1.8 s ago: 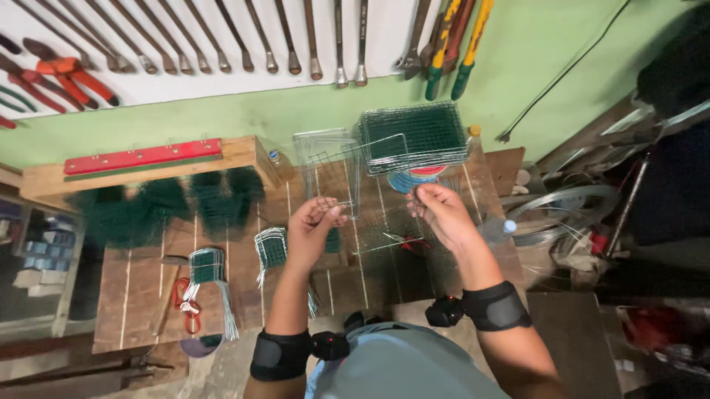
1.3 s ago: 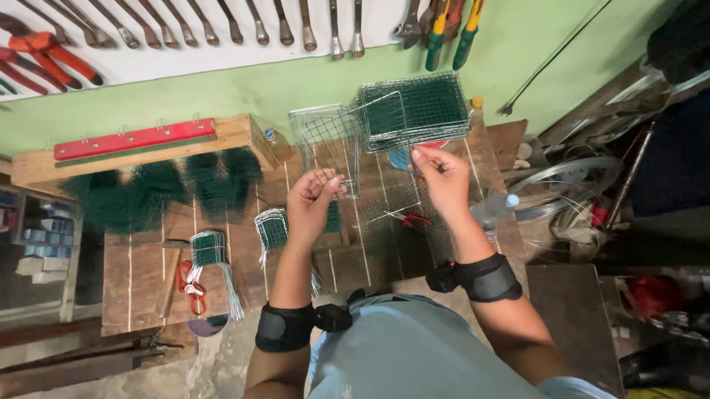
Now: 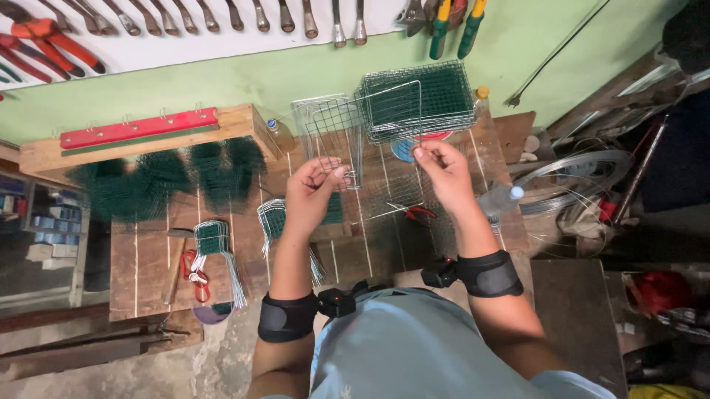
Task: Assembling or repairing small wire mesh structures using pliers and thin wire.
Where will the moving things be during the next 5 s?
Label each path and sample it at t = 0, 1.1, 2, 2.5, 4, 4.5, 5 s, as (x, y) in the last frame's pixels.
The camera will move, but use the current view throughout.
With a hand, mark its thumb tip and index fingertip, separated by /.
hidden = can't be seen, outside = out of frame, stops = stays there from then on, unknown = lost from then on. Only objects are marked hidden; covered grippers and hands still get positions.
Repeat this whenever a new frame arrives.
wire mesh panel with rectangular wire frame: (377, 155) (374, 162) (371, 168) (375, 171) (367, 177) (374, 170) (374, 170)
left hand: (339, 172)/(339, 163) (336, 183)/(336, 174) (339, 190)/(340, 181) (338, 190)/(338, 182) (336, 181)/(336, 170) (336, 181)/(338, 173) (343, 183)/(341, 175)
right hand: (420, 153)/(416, 150) (415, 157)/(410, 159) (416, 157)/(413, 151) (414, 165)/(409, 164) (419, 165)/(412, 162) (417, 152)/(413, 151) (411, 154)/(414, 145)

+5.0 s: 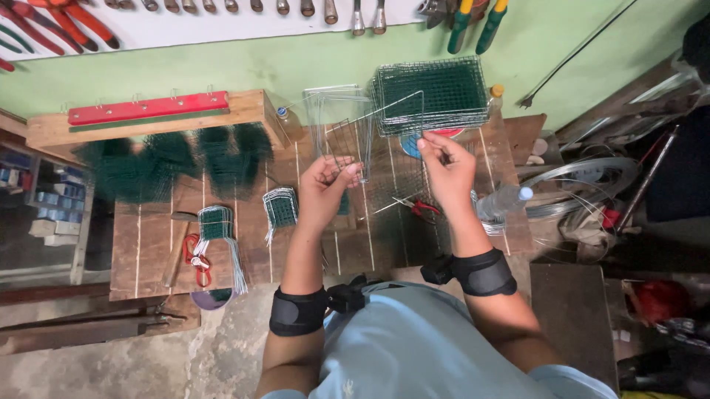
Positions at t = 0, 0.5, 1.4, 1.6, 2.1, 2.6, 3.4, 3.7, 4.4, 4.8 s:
wire mesh panel with rectangular wire frame: (384, 157) (382, 159) (391, 165) (398, 170) (399, 159) (396, 157) (394, 160) (390, 164) stops
left hand: (352, 168)/(351, 160) (348, 167)/(348, 158) (356, 164)/(358, 155) (362, 169)/(364, 160) (368, 167)/(368, 157) (365, 165)/(365, 155) (350, 156)/(352, 151) (344, 157)/(346, 151) (350, 162)/(353, 156) (350, 164)/(353, 157)
right hand: (422, 144)/(425, 136) (420, 147)/(420, 150) (441, 144)/(431, 149) (449, 146)/(442, 156) (439, 142)/(443, 131) (438, 143)/(434, 142) (444, 149)/(443, 140) (439, 145)/(433, 142) (439, 134)/(437, 132) (430, 142)/(433, 138)

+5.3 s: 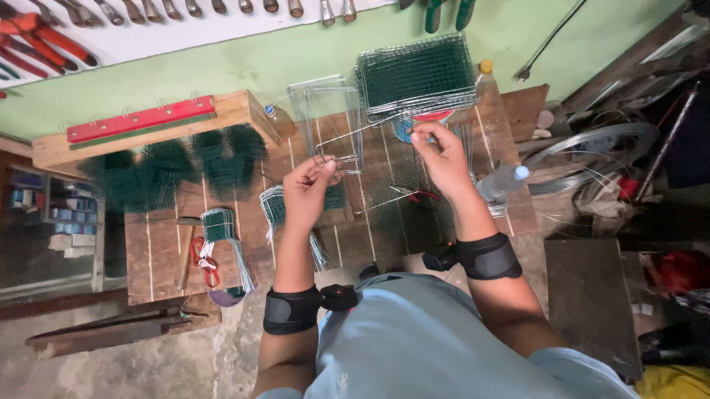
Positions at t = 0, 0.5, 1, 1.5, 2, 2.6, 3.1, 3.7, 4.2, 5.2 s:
wire mesh panel with rectangular wire frame: (373, 163) (377, 171) (372, 172) (364, 173) (355, 173) (356, 180) (353, 177) (356, 176) (360, 178) (363, 187)
left hand: (332, 164)/(336, 158) (330, 160)/(332, 153) (329, 161)/(330, 154) (323, 162)/(323, 159) (311, 168)/(312, 162) (314, 172)/(316, 167) (311, 176)/(312, 171) (314, 174)/(318, 168) (317, 174)/(321, 169) (321, 181)/(325, 174)
right hand: (413, 139)/(413, 134) (425, 138)/(416, 140) (415, 129)/(417, 122) (402, 136)/(402, 127) (393, 142)/(392, 138) (402, 133)/(397, 136) (382, 138)/(386, 126) (395, 140)/(391, 135) (403, 137)/(397, 136) (398, 140)/(400, 133)

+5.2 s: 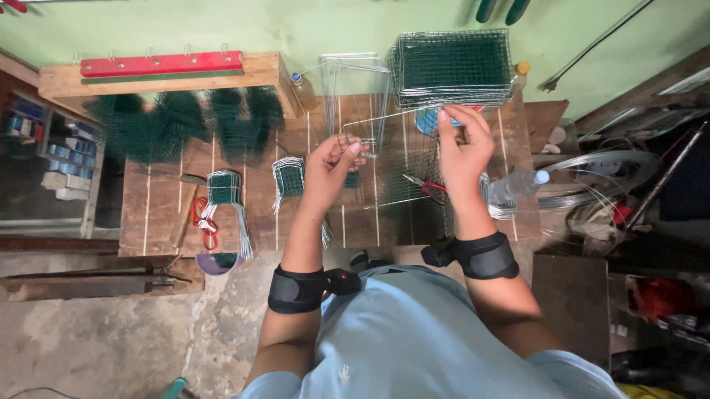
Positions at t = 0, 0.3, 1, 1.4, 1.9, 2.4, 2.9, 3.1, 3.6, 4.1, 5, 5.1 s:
wire mesh panel with rectangular wire frame: (397, 158) (398, 163) (392, 167) (391, 138) (402, 98) (399, 95) (388, 93) (384, 94) (379, 92) (382, 88) (381, 88) (378, 83)
left hand: (356, 146)/(359, 140) (359, 151)/(361, 145) (358, 148)/(361, 139) (345, 136)/(326, 105) (330, 137)/(295, 108) (331, 133)/(327, 122) (322, 134)/(315, 120) (321, 136)/(315, 124) (319, 135)/(313, 123) (323, 134)/(316, 122) (319, 131)/(313, 119) (317, 126)/(312, 116)
right hand: (444, 115)/(446, 109) (444, 119)/(439, 117) (432, 141)/(429, 122) (457, 126)/(454, 118) (483, 118)/(487, 111) (497, 118)/(483, 114) (483, 114)/(468, 92) (475, 109)/(472, 100) (449, 119)/(457, 102) (469, 109)/(459, 105) (461, 106)/(457, 102) (456, 105)/(455, 100)

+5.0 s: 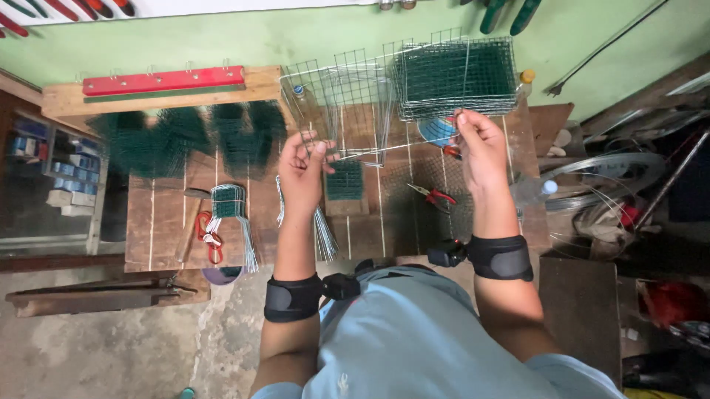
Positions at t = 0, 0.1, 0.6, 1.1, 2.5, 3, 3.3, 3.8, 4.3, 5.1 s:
wire mesh panel with rectangular wire frame: (383, 102) (380, 97) (388, 96) (399, 105) (414, 120) (410, 120) (405, 122) (393, 117) (396, 126) (399, 136)
left hand: (322, 147)/(315, 134) (319, 142)/(314, 131) (326, 134)/(321, 121) (335, 140)/(331, 128) (349, 142)/(350, 130) (342, 134)/(342, 122) (336, 136)/(335, 123) (326, 139)/(325, 127) (328, 145)/(327, 133) (331, 150)/(331, 137)
right hand: (464, 118)/(459, 113) (459, 117)/(458, 111) (471, 118)/(461, 119) (486, 113)/(476, 110) (489, 113)/(494, 107) (484, 116)/(487, 110) (476, 121)/(477, 116) (468, 125)/(464, 126) (471, 126)/(469, 124) (492, 117)/(485, 110)

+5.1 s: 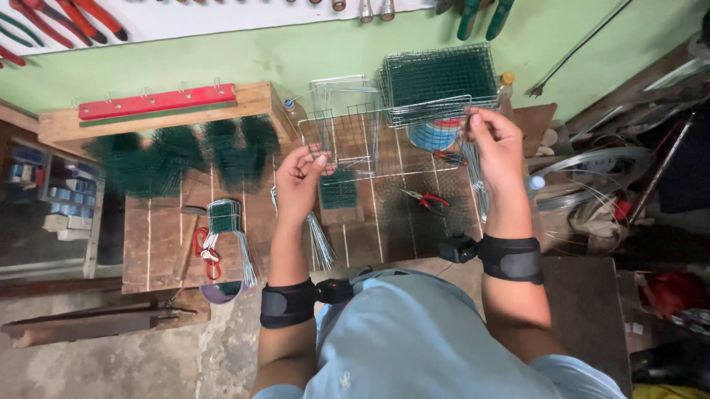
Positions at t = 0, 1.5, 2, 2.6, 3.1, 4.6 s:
wire mesh panel with rectangular wire frame: (387, 141) (370, 158) (376, 165) (383, 167) (385, 103) (385, 110)
left hand: (323, 158)/(322, 146) (306, 163)/(305, 157) (309, 169)/(308, 162) (318, 159)/(317, 151) (308, 158)/(293, 131) (355, 169)/(354, 143)
right hand: (475, 117)/(468, 112) (439, 133)/(434, 130) (446, 141)/(448, 135) (455, 153)/(460, 148) (473, 131)/(478, 130) (445, 168)/(434, 164)

